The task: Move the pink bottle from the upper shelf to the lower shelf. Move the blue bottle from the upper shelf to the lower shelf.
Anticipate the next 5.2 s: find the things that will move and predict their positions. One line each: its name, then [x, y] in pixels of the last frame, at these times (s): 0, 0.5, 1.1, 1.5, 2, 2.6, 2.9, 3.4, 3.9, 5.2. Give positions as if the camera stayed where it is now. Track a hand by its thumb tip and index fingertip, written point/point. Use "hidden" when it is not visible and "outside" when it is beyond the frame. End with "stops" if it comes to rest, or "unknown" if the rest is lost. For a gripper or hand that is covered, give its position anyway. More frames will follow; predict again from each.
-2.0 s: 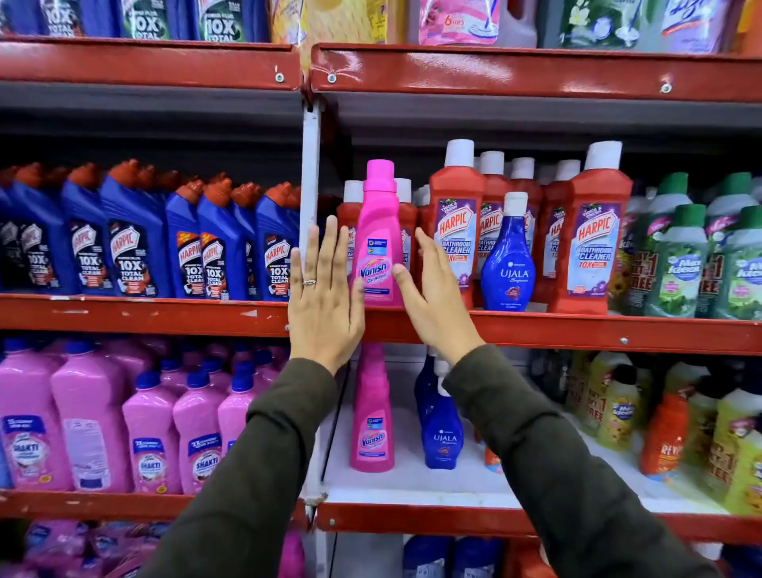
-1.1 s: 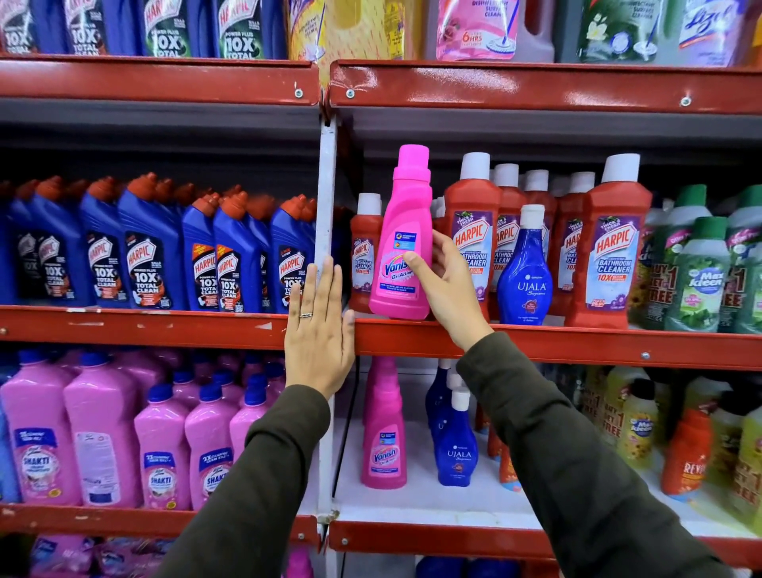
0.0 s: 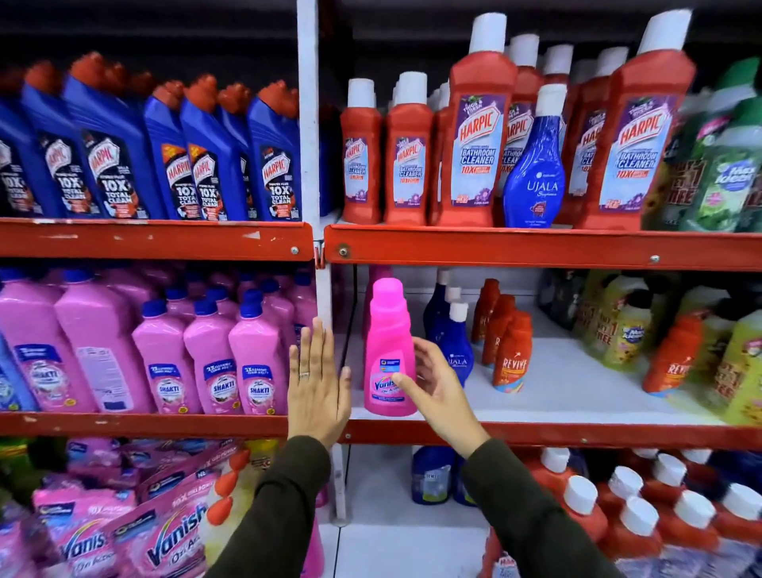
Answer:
pink Vanish bottle: [389, 352] [382, 358] [382, 358] [404, 371] stops
blue Ujala bottle: [537, 164] [537, 164] [537, 164] [537, 164] [537, 164] [534, 169] [542, 166] [541, 160] [494, 296] [463, 373]
left hand: [339, 365]/[318, 324] [338, 391]/[317, 356] [338, 392]/[318, 357] [352, 390]/[328, 353] [428, 270]/[412, 221] [439, 220]/[419, 173] [440, 220]/[420, 174] [439, 226]/[424, 178] [415, 320]/[399, 273] [430, 406]/[410, 365]
right hand: [395, 375]/[405, 342] [386, 382]/[396, 355] [388, 379]/[395, 350] [410, 370]/[424, 339] [487, 282]/[517, 234] [549, 185]/[548, 164] [551, 179]/[556, 159] [555, 172]/[557, 147] [507, 313]/[508, 277] [469, 387]/[481, 359]

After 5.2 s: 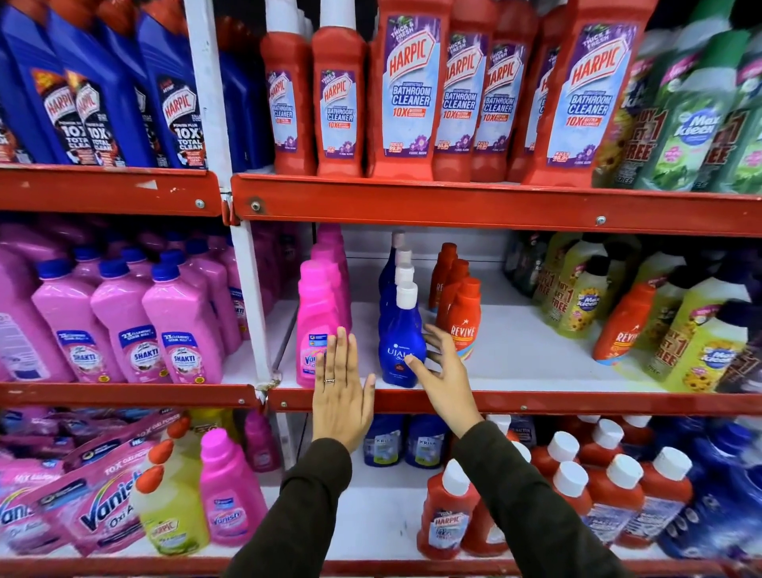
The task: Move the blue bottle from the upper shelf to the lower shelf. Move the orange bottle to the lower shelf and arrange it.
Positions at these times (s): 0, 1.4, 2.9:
orange Revive bottle: [624, 323] [610, 325] [474, 342]
left hand: [366, 374]/[343, 332] [425, 362]/[411, 322] [471, 376]/[459, 330]
right hand: [407, 355]/[422, 326] [608, 311]/[626, 305] [518, 334]/[501, 328]

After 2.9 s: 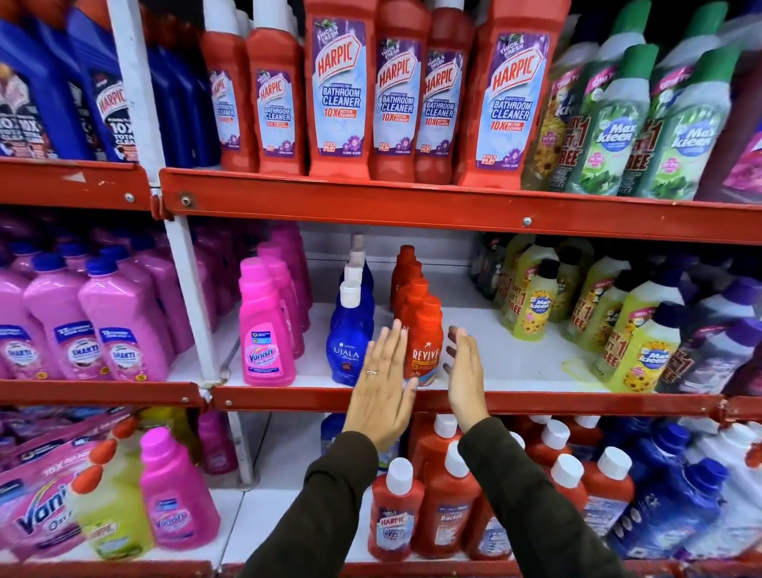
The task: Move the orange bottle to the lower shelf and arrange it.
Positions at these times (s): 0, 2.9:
left hand: [413, 375]/[402, 328] [231, 338]/[237, 333]
right hand: [460, 333]/[447, 328] [302, 344]/[304, 348]

